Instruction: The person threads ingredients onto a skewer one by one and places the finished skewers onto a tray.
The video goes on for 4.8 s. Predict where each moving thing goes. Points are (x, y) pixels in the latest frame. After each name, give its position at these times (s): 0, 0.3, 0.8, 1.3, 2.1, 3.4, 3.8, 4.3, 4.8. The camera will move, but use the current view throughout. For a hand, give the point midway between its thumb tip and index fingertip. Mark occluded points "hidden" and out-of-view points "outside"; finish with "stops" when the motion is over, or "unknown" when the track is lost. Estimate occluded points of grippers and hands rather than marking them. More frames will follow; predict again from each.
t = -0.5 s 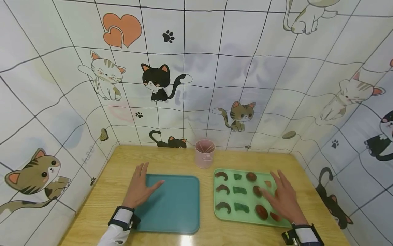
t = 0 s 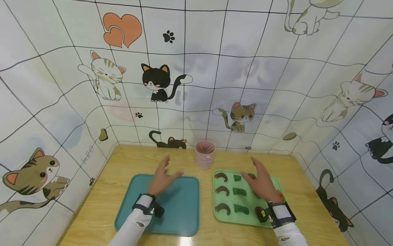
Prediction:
thin wooden skewer: hidden hidden hidden hidden (218, 146) (248, 138) (233, 161) (221, 180) (217, 184)
left hand: (178, 163) (189, 158) (198, 152) (204, 151) (205, 152) (193, 157) (203, 175) (209, 196) (203, 205)
right hand: (250, 164) (241, 154) (233, 143) (229, 140) (227, 140) (252, 136) (243, 156) (233, 172) (229, 175)

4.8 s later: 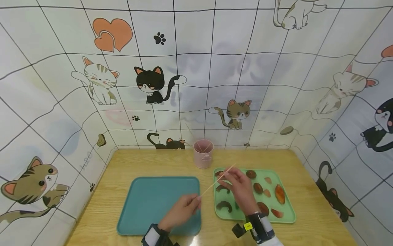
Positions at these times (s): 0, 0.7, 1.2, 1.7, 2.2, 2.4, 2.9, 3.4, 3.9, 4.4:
thin wooden skewer: (216, 182) (202, 180) (194, 178) (194, 178) (196, 181) (196, 181) (197, 180) (202, 180) (207, 180) (208, 182)
curved dark red tentacle piece: (219, 174) (219, 174) (219, 174) (219, 174) (219, 174) (221, 173) (227, 165) (231, 162) (229, 164) (228, 165)
left hand: (203, 204) (192, 202) (184, 203) (182, 204) (184, 206) (184, 206) (184, 203) (188, 202) (191, 202) (192, 203)
right hand: (227, 173) (224, 166) (228, 164) (225, 172) (224, 175) (224, 173) (229, 166) (233, 160) (233, 162) (231, 165)

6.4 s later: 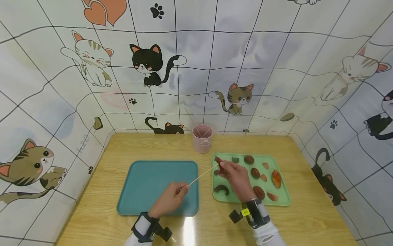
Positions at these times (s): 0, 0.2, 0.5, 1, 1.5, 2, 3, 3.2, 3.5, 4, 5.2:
thin wooden skewer: (204, 174) (204, 174) (206, 172) (207, 169) (208, 169) (206, 169) (196, 167) (195, 166) (194, 166) (194, 167) (197, 168)
curved dark red tentacle piece: (220, 164) (219, 164) (212, 168) (201, 175) (201, 175) (200, 175) (191, 175) stops
curved dark red tentacle piece: (217, 173) (217, 173) (217, 173) (217, 173) (217, 173) (217, 173) (217, 173) (217, 173) (219, 172) (220, 173) (229, 157)
left hand: (189, 192) (189, 192) (191, 192) (193, 188) (193, 188) (192, 189) (181, 188) stops
right hand: (222, 163) (222, 163) (214, 167) (204, 175) (203, 176) (203, 176) (222, 165) (222, 168) (222, 171) (222, 171) (227, 156)

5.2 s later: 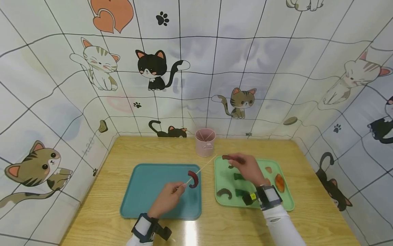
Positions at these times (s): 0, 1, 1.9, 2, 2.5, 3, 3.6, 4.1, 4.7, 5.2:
thin wooden skewer: (200, 171) (205, 174) (205, 176) stops
curved dark red tentacle piece: (195, 178) (199, 181) (200, 182) (200, 182) (200, 183) (200, 183) (200, 184) (200, 184) stops
curved dark red tentacle piece: (232, 159) (227, 158) (221, 162) (221, 163) (221, 165) (220, 166) (220, 166) (220, 167) (218, 169) (212, 173)
left hand: (185, 191) (189, 193) (189, 195) (189, 195) (191, 196) (190, 196) (190, 196) (191, 197) (193, 198) (194, 196)
right hand: (230, 159) (228, 156) (224, 161) (224, 161) (224, 164) (222, 165) (222, 166) (223, 166) (220, 169) (214, 172)

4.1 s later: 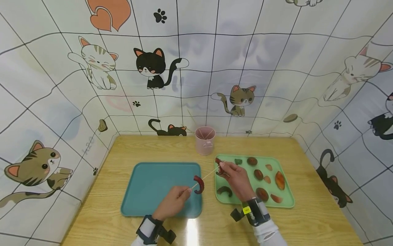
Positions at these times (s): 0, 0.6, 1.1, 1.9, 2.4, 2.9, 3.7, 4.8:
thin wooden skewer: (206, 176) (208, 176) (208, 175) (201, 173) (199, 171) (198, 170) (197, 170) (201, 178)
curved dark red tentacle piece: (200, 182) (202, 183) (203, 181) (197, 179) (194, 179) (193, 178) (192, 179) (196, 183)
curved dark red tentacle piece: (220, 165) (218, 167) (212, 171) (207, 168) (203, 168) (202, 167) (201, 168) (207, 173)
curved dark brown tentacle piece: (225, 190) (225, 190) (225, 190) (225, 190) (225, 190) (223, 188) (224, 184) (227, 162)
left hand: (191, 195) (192, 196) (194, 194) (188, 192) (185, 192) (184, 192) (183, 192) (185, 196)
right hand: (222, 164) (220, 167) (213, 171) (217, 170) (223, 181) (225, 190) (226, 185) (230, 161)

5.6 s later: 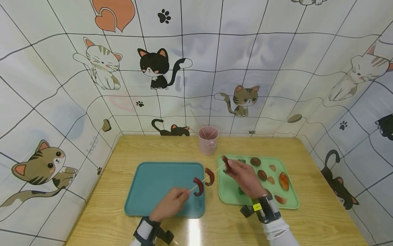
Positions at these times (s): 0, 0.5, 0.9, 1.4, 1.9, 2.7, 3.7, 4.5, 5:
thin wooden skewer: (205, 178) (206, 179) (207, 178) (208, 180) (206, 179) (197, 177) (149, 175) (142, 182) (141, 183)
curved dark red tentacle piece: (200, 185) (201, 185) (201, 184) (202, 186) (200, 184) (190, 183) (147, 180) (140, 189) (139, 190)
curved dark red tentacle piece: (211, 175) (212, 175) (212, 175) (213, 177) (211, 175) (202, 174) (152, 169) (143, 178) (143, 179)
curved dark brown tentacle piece: (226, 163) (224, 166) (223, 167) (223, 170) (221, 167) (213, 168) (157, 160) (146, 169) (146, 169)
left hand: (189, 197) (191, 197) (191, 197) (193, 199) (192, 196) (184, 190) (145, 192) (139, 200) (138, 201)
right hand: (229, 163) (226, 166) (226, 167) (225, 169) (223, 167) (216, 165) (205, 184) stops

